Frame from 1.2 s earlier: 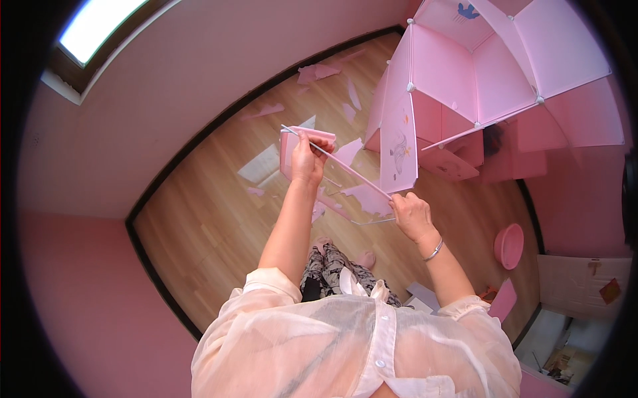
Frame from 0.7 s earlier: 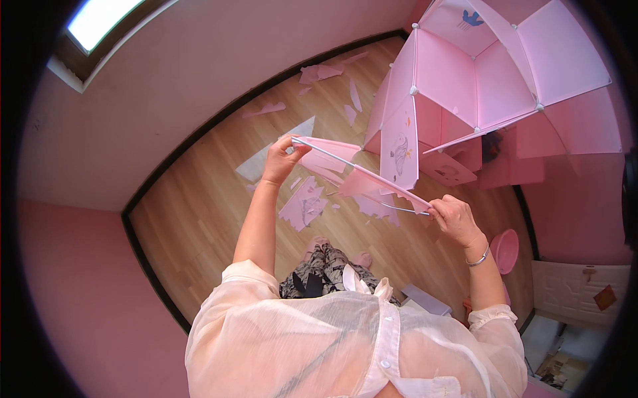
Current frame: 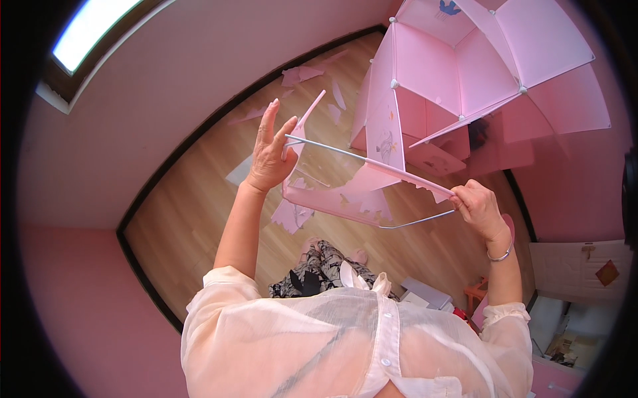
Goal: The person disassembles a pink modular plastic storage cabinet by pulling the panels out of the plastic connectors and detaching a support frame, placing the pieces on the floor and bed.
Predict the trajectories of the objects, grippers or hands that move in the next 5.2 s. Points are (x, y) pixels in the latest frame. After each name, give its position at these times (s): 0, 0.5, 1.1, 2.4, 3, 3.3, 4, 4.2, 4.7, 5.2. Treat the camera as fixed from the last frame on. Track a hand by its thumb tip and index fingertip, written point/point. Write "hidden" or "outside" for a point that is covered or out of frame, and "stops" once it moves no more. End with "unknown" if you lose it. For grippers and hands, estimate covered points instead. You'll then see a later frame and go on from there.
torn pink panel with wire frame: (364, 182) (384, 187) (411, 180) (415, 144) (406, 153) (410, 152) (467, 101) (451, 101) (458, 116) (454, 110)
left hand: (284, 144)/(296, 114) (314, 177)/(300, 165) (282, 179)/(285, 177) (325, 143)/(331, 148) (310, 138)/(324, 154) (326, 158)/(334, 148) (294, 168)/(293, 164) (339, 147)/(333, 130) (309, 146)/(306, 156) (359, 158)/(365, 153)
right hand: (452, 197)/(456, 197) (471, 187)/(476, 188) (506, 191)/(509, 190) (508, 206)/(499, 212) (498, 198)/(490, 204) (507, 197)/(498, 201) (545, 198)/(535, 198) (538, 199)/(528, 200) (541, 215)/(531, 215) (536, 213)/(525, 214)

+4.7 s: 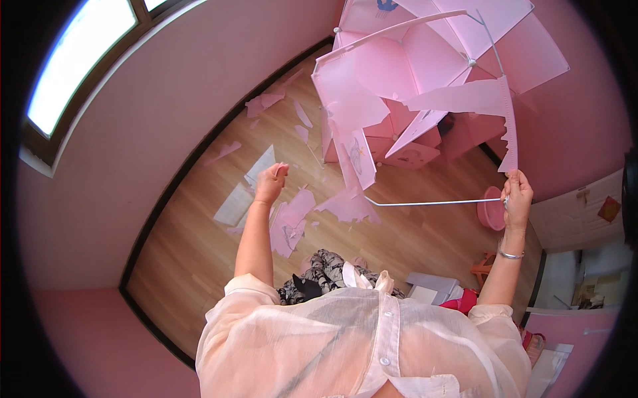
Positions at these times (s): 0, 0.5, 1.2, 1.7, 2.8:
torn pink panel with wire frame: (414, 104) (408, 99) (384, 105) (377, 109) (379, 160)
left hand: (286, 165)/(285, 175) (333, 163)/(338, 159) (321, 160)/(323, 169) (298, 153)/(305, 167) (345, 125)/(351, 126)
right hand: (515, 169)/(506, 172) (510, 168)/(499, 173) (482, 160)/(472, 167) (470, 157)/(464, 152) (429, 158)/(414, 160)

